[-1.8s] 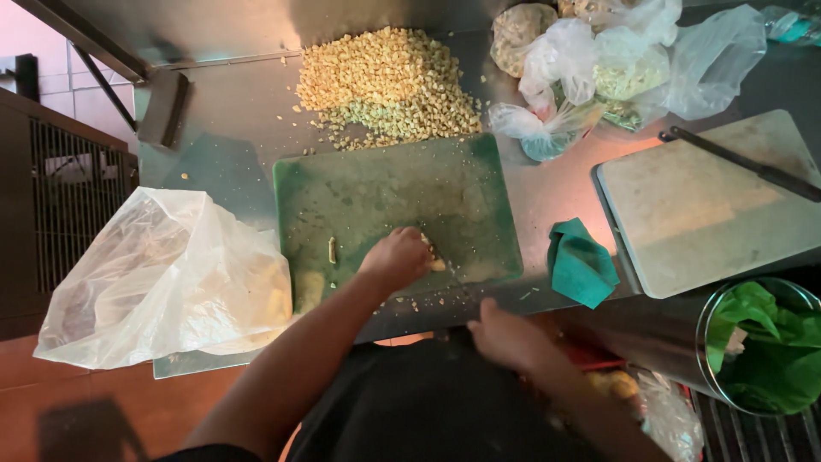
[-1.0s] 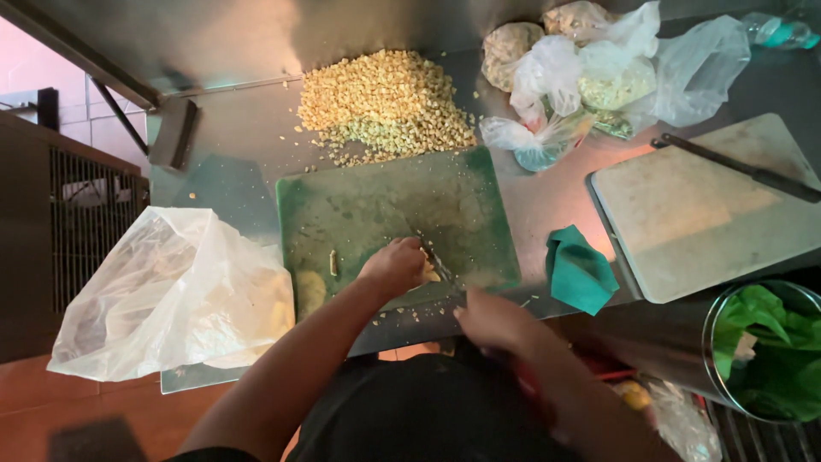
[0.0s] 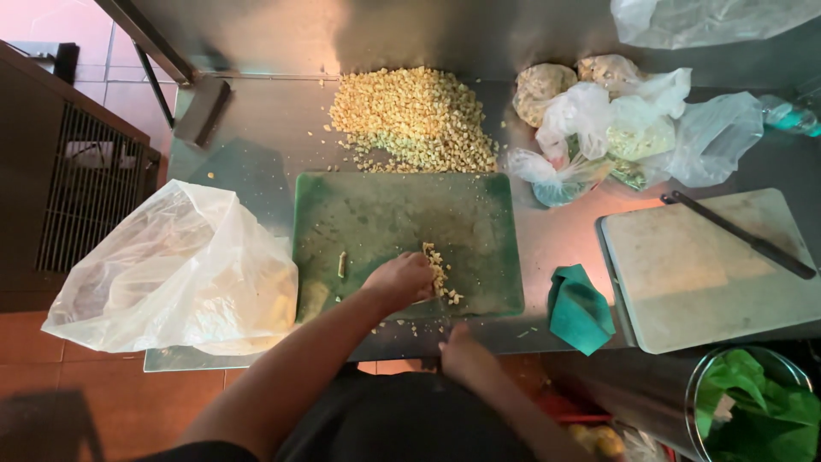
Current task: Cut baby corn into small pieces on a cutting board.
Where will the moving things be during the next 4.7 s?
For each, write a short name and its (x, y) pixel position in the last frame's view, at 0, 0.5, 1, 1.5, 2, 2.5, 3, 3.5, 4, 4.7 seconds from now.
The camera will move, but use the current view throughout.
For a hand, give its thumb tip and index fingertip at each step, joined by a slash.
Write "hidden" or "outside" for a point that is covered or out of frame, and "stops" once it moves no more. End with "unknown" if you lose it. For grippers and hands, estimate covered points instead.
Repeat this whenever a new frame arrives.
black-handled knife: (444, 308) (444, 271) (450, 300) hidden hidden hidden (432, 258) (426, 281) (420, 294) (422, 278)
bunch of baby corn strips: (425, 278) (426, 277) (426, 279) hidden hidden hidden (418, 259) (413, 271) stops
left hand: (424, 294)/(421, 287) (418, 304)/(422, 278) (421, 296)/(421, 282) (442, 281)/(444, 274) unknown
right hand: (441, 343)/(458, 336) (454, 325)/(465, 321) (455, 342)/(471, 336) (471, 305)/(480, 295) unknown

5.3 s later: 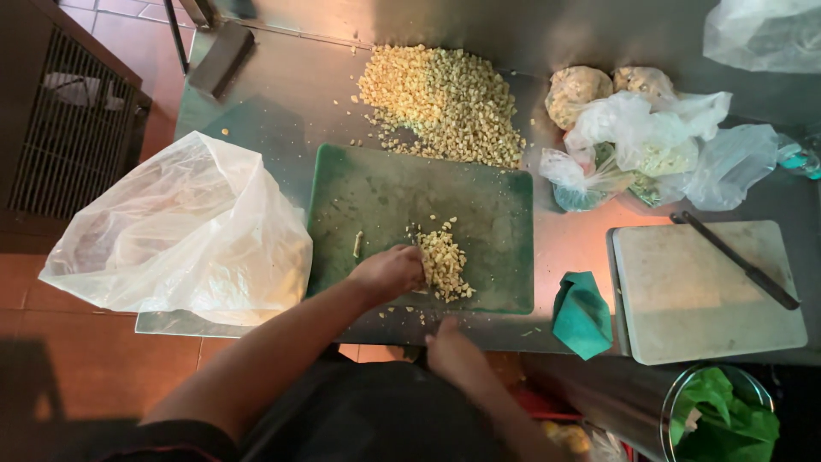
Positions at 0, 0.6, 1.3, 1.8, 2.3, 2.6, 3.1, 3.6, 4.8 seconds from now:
black-handled knife: (430, 295) (425, 267) (423, 285) (420, 281) (422, 266) (424, 274) (424, 297) (408, 287) (402, 293)
bunch of baby corn strips: (417, 275) (415, 272) (413, 279) (411, 278) (412, 277) (410, 275) (406, 278) (398, 275) (390, 268)
left hand: (417, 283)/(422, 277) (414, 278)/(414, 275) (415, 285)/(414, 280) (410, 284)/(406, 283) (417, 296)/(414, 277) (406, 288)/(408, 272) (401, 283)/(401, 283) (396, 285)/(400, 280) (385, 278)/(390, 276)
right hand: (430, 338)/(448, 331) (431, 317)/(446, 313) (428, 329)/(447, 327) (424, 334)/(442, 328) (432, 327)/(444, 324) (434, 327)/(447, 322) (430, 344)/(447, 333) (416, 336)/(432, 334) (407, 343)/(426, 334)

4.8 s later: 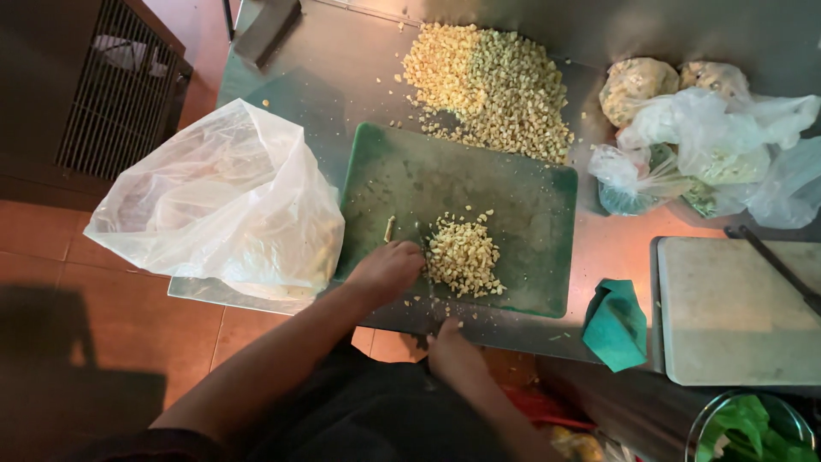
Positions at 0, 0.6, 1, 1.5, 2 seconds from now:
black-handled knife: (430, 287) (452, 269) (503, 254) (485, 305) (470, 142)
left hand: (414, 273)/(419, 271) (408, 267)/(410, 267) (396, 244)/(400, 238) (341, 252)/(345, 245) (296, 295)/(297, 287)
right hand: (430, 339)/(450, 331) (456, 321)/(465, 319) (520, 277)/(536, 249) (516, 325)/(515, 303) (503, 181)/(511, 161)

